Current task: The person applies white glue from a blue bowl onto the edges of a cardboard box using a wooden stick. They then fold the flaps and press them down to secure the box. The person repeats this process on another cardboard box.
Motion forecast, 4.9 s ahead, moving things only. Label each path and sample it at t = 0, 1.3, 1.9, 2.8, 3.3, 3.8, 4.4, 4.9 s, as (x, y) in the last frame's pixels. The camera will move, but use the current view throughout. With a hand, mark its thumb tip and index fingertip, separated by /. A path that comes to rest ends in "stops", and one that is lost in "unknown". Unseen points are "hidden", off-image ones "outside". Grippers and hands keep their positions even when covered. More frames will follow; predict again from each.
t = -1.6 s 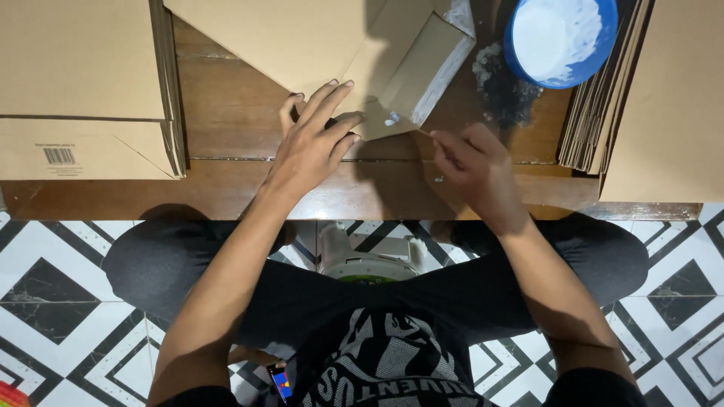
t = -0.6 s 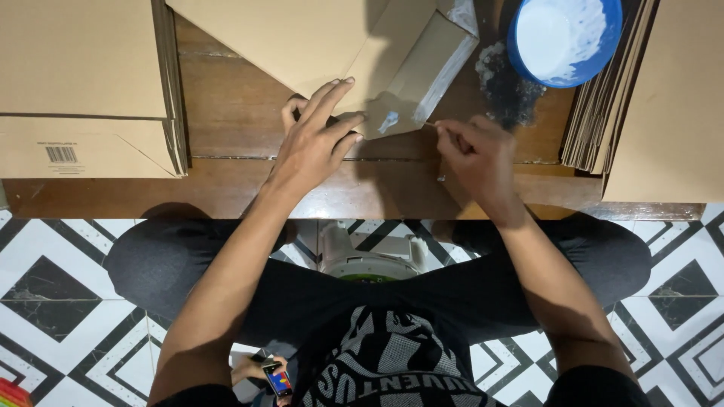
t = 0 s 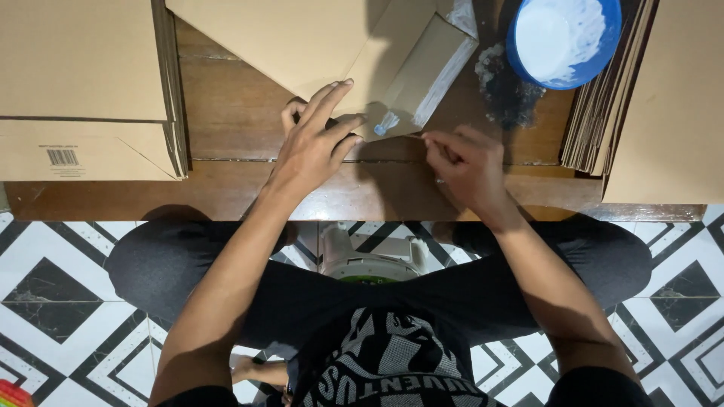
wooden glue stick: (407, 135) (409, 137) (421, 131) (444, 127) (436, 129) (424, 134) (412, 138) (415, 138)
right hand: (425, 140)/(425, 137) (430, 144)/(431, 141) (441, 135)/(441, 132) (467, 127)/(461, 126) (458, 133)/(453, 131) (443, 137)/(440, 133) (433, 141)/(432, 139) (435, 138)/(432, 134)

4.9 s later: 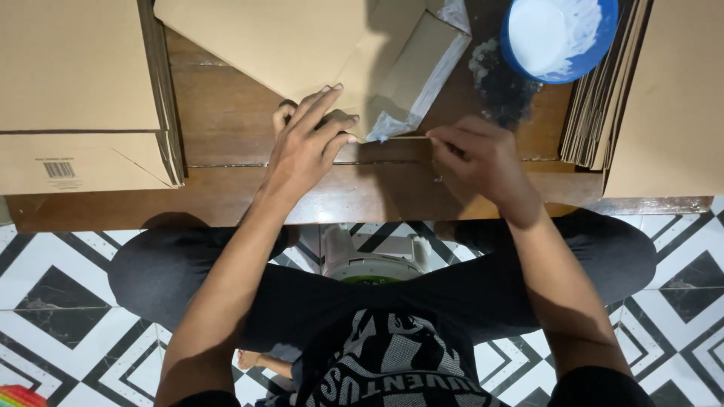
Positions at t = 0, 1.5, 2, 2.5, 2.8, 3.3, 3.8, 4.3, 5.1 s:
wooden glue stick: (408, 138) (479, 63) (485, 70) (577, 57) (580, 61) (574, 68) stops
flat brown cardboard bag: (319, 43) (312, 39) (315, 37) (319, 36) (365, 44) (358, 47) (363, 46) stops
left hand: (354, 135)/(352, 127) (340, 140)/(341, 140) (341, 139)/(335, 138) (342, 117)/(339, 84) (308, 133)/(346, 109) (294, 157)/(302, 101) (304, 170)/(307, 102) (297, 124)/(302, 102) (314, 135)/(343, 111)
right hand: (429, 138)/(426, 134) (501, 81)/(497, 73) (507, 82)/(500, 80) (606, 63)/(598, 48) (612, 68)/(608, 52) (479, 137)/(452, 92) (441, 146)/(435, 73) (430, 120)/(433, 66) (417, 109)/(429, 69)

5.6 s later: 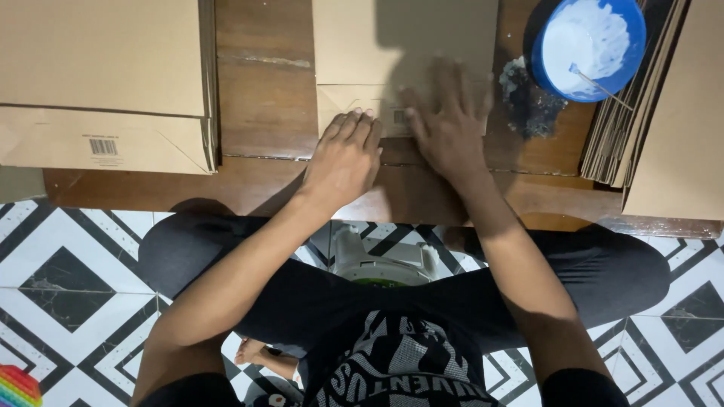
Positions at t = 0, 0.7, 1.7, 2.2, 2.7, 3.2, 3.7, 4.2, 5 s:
flat brown cardboard bag: (405, 50) (402, 49) (403, 62) (401, 62) (407, 53) (411, 42) (414, 48) (416, 40) (413, 45)
left hand: (378, 151)/(378, 122) (390, 171)/(380, 123) (378, 175)/(372, 130) (387, 164)/(380, 122) (449, 54)/(432, 94) (380, 57)/(369, 100) (272, 9)/(274, 69) (394, 56)/(377, 94) (342, 119)/(332, 71)
right hand: (405, 114)/(401, 86) (402, 60)/(395, 92) (363, 141)/(380, 164) (433, 72)/(444, 92) (467, 60)/(474, 90) (459, 61)/(471, 95) (455, 60)/(470, 93) (462, 57)/(473, 91) (440, 73)/(445, 107)

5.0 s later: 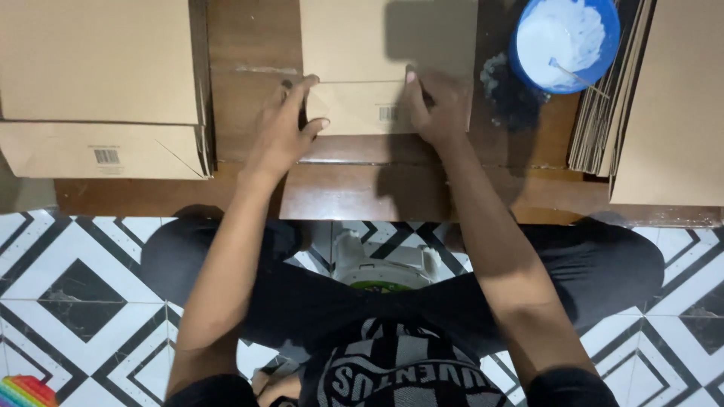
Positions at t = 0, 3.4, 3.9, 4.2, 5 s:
flat brown cardboard bag: (388, 50) (94, 42) (98, 62) (93, 66) (95, 67)
left hand: (326, 123)/(315, 78) (49, 171)/(68, 163) (91, 163)/(64, 158) (76, 167)/(12, 148) (115, 138)/(72, 117)
right hand: (414, 74)/(423, 106) outside (144, 20)/outside (105, 3)/outside (178, 160)/(141, 120)

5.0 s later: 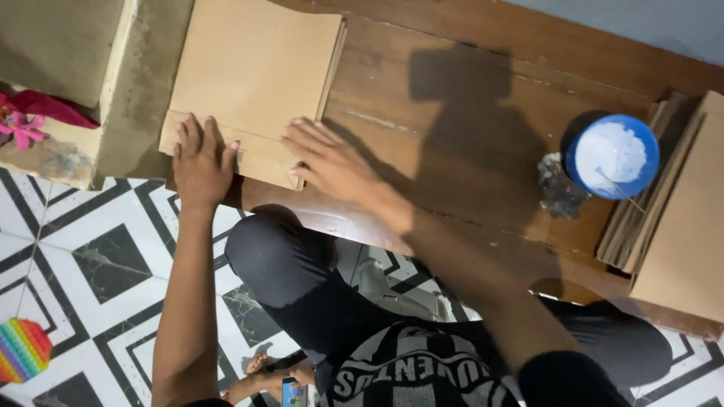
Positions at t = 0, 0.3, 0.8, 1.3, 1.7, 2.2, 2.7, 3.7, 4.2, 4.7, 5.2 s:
flat brown cardboard bag: (251, 90) (251, 87) (275, 90) stops
flat brown cardboard bag: (692, 220) (692, 220) (692, 220) outside outside outside (573, 214) (497, 160) (490, 169) (491, 170) (485, 159)
left hand: (238, 143)/(209, 118) (249, 141)/(238, 114) (604, 293)/(603, 277) (666, 303)/(639, 264) (679, 309)/(652, 267) (703, 333)/(710, 288) (500, 209)/(509, 165) (412, 214)/(413, 208) (410, 225)/(422, 212) (418, 227)/(433, 200) (422, 224)/(437, 190)
right hand: (289, 174)/(277, 139) (539, 162)/(538, 149) outside outside outside outside (584, 266)/(599, 261) (507, 248)/(513, 244) (500, 254)/(504, 246) (496, 255)/(505, 220) (616, 241)/(616, 240)

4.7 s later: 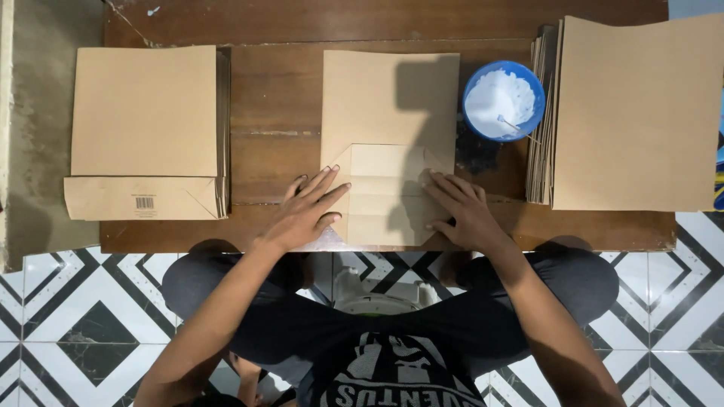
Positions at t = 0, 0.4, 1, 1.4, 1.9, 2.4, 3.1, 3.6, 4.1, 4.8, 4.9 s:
wooden glue stick: (518, 129) (518, 129) (522, 130) (516, 129) (515, 128) (523, 113) (520, 125) (533, 115) (535, 114) (513, 120) (508, 124)
flat brown cardboard bag: (389, 145) (388, 137) (389, 123) (391, 121) (394, 122) (393, 118) stops
left hand: (341, 218)/(349, 189) (344, 215)/(349, 179) (349, 202)/(353, 166) (353, 201)/(356, 165) (352, 197)/(356, 163) (351, 193)/(356, 160) (353, 193)/(356, 161) (353, 192)/(356, 159) (351, 186)/(353, 157) (341, 187)/(350, 159) (341, 186)/(350, 159)
right hand: (428, 224)/(425, 188) (514, 176)/(512, 175) (533, 143)/(540, 131) (526, 138)/(530, 129) (517, 149)/(527, 135) (532, 124)/(532, 120) (525, 130)/(524, 125) (557, 124)/(560, 117) (563, 122)/(564, 118) (542, 127)/(539, 123) (533, 128)/(533, 123)

